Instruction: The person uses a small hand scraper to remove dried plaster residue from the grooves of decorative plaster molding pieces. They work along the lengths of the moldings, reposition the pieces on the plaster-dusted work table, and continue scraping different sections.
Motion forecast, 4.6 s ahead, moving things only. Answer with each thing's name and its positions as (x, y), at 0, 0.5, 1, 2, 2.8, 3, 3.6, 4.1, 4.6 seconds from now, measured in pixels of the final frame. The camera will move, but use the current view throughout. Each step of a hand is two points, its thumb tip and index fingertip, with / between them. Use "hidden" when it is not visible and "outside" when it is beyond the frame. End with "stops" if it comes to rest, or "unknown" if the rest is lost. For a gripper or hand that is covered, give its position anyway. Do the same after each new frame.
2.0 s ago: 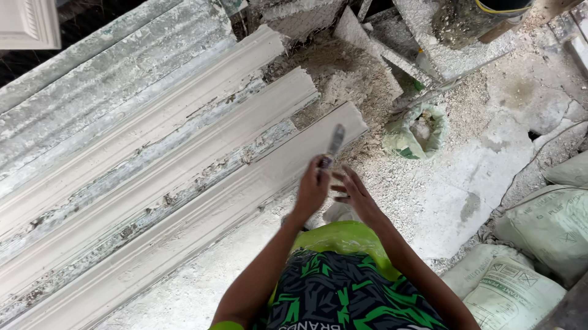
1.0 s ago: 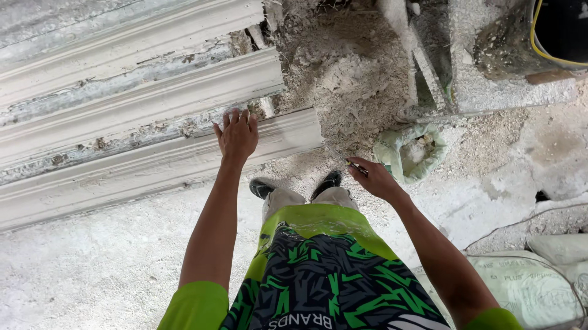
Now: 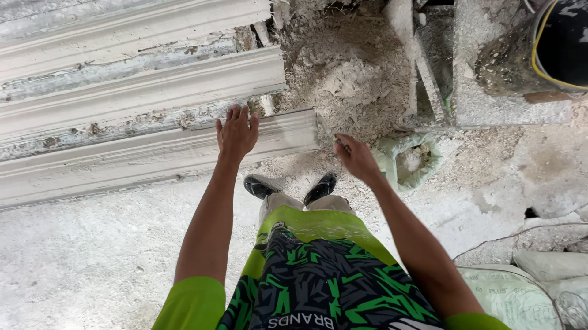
metal hand scraper with purple handle: (338, 141) (335, 127) (339, 110) (336, 114) (307, 55) (295, 39) (301, 31) (304, 29) (303, 18)
left hand: (255, 111)/(246, 103) (254, 111)/(248, 103) (251, 111)/(248, 104) (250, 113)/(249, 105) (254, 120)/(254, 112) (258, 127)/(256, 117) (251, 124)/(253, 117) (218, 26)/(210, 9) (219, 32)/(214, 18)
right hand: (338, 147)/(339, 138) (333, 131)/(336, 124) (339, 119)/(343, 108) (335, 122)/(335, 116) (301, 57)/(310, 50) (290, 42)/(299, 36) (299, 38)/(309, 34) (301, 33)/(307, 32) (304, 23)/(307, 23)

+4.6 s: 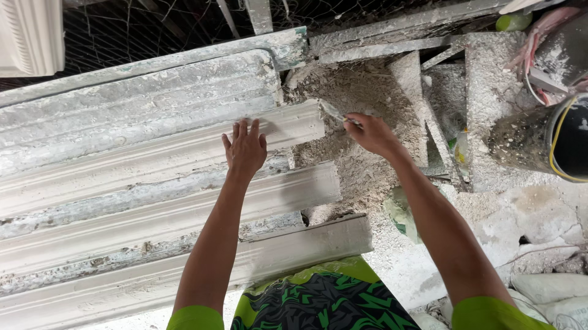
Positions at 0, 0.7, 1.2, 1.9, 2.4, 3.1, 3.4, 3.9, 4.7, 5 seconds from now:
metal hand scraper with purple handle: (342, 117) (319, 122) (290, 112) (300, 113) (300, 145) (281, 155) (267, 160) (272, 206) (245, 278) (235, 308)
left hand: (262, 134)/(255, 118) (326, 136)/(323, 136) (283, 126)/(284, 113) (287, 132)/(296, 113) (292, 159)/(289, 144) (279, 156)/(286, 155) (259, 163)/(268, 160) (264, 221)/(262, 207) (246, 273)/(251, 271) (239, 317)/(245, 310)
right hand: (345, 125)/(344, 120) (342, 142)/(326, 137) (309, 102)/(306, 108) (319, 124)/(318, 122) (351, 138)/(362, 147) (362, 175)/(371, 168) (350, 182)/(352, 179) (355, 192)/(364, 179) (308, 294)/(306, 285) (278, 288)/(276, 283)

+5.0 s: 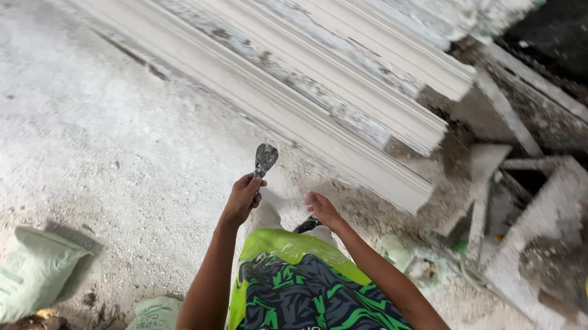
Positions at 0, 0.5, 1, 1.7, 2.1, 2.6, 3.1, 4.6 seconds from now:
metal hand scraper with purple handle: (262, 168) (165, 172) (101, 123) outside outside outside outside outside
left hand: (260, 176)/(264, 178) (165, 177)/(172, 179) (100, 131)/(110, 131) (1, 81)/(15, 84) outside outside outside outside
right hand: (303, 186)/(297, 188) (290, 135)/(279, 142) (162, 84)/(172, 94) (75, 15)/(64, 42) outside outside outside outside

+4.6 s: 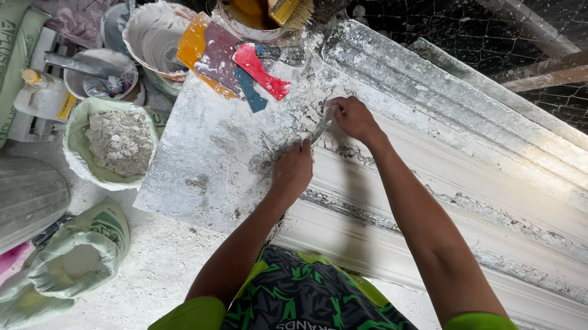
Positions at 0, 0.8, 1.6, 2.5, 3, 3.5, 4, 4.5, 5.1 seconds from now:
metal hand scraper with purple handle: (315, 134) (306, 136) (307, 134) (309, 139) (313, 137) (302, 133) (309, 133) (312, 132) (316, 119)
left hand: (307, 158)/(304, 142) (300, 157)/(295, 142) (300, 155)/(295, 145) (300, 162)/(298, 147) (309, 158)/(305, 147) (302, 147)/(295, 140) (302, 157)/(298, 143) (308, 153)/(304, 142) (307, 126)/(306, 128)
right hand: (334, 110)/(329, 105) (310, 100)/(321, 113) (318, 97)/(326, 114) (329, 116)/(329, 115) (323, 112)/(325, 111) (322, 108)/(323, 108) (328, 107)/(330, 107) (332, 115)/(335, 114) (328, 113)/(333, 110)

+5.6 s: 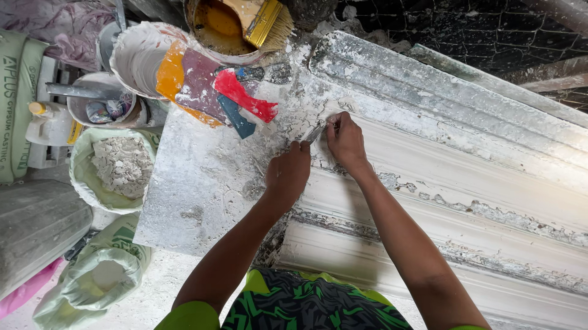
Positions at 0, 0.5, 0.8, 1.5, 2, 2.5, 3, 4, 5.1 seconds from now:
metal hand scraper with purple handle: (309, 138) (307, 133) (310, 134) (311, 127) (311, 121) (302, 131) (285, 158) (292, 121) (162, 156)
left hand: (300, 159)/(299, 149) (304, 148)/(298, 148) (305, 152)/(300, 146) (318, 114)/(317, 113) (307, 136)/(299, 136) (297, 153)/(294, 132) (282, 178)/(282, 161) (286, 138)/(292, 125) (173, 166)/(175, 154)
right hand: (328, 123)/(333, 120) (327, 123)/(335, 124) (326, 130)/(334, 129) (324, 135)/(331, 133) (328, 137)/(335, 136) (330, 139)/(337, 137) (329, 139)/(335, 137) (327, 132)/(334, 133) (306, 155)/(307, 149)

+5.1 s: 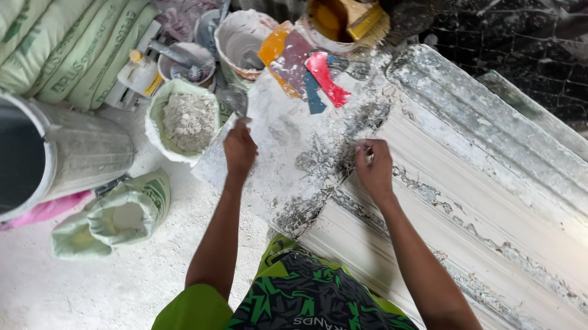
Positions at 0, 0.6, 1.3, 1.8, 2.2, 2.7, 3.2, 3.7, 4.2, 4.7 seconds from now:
metal hand scraper with purple handle: (239, 110) (212, 121) (308, 137) (388, 180) (430, 161) (420, 151) (407, 136) (359, 137) (239, 93) (397, 134)
left hand: (244, 121)/(249, 112) (227, 128)/(205, 111) (309, 155)/(304, 146) (381, 189)/(379, 181) (407, 165)/(418, 144) (397, 154)/(402, 145) (387, 137)/(390, 127) (366, 140)/(364, 139) (248, 110)/(242, 102) (382, 143)/(392, 124)
right hand: (359, 148)/(362, 143) (325, 182)/(323, 177) (323, 195)/(331, 194) (388, 207)/(396, 180) (437, 176)/(435, 159) (432, 164)/(423, 150) (416, 147)/(410, 133) (374, 161)/(376, 150) (369, 204)/(368, 188) (414, 226)/(413, 219)

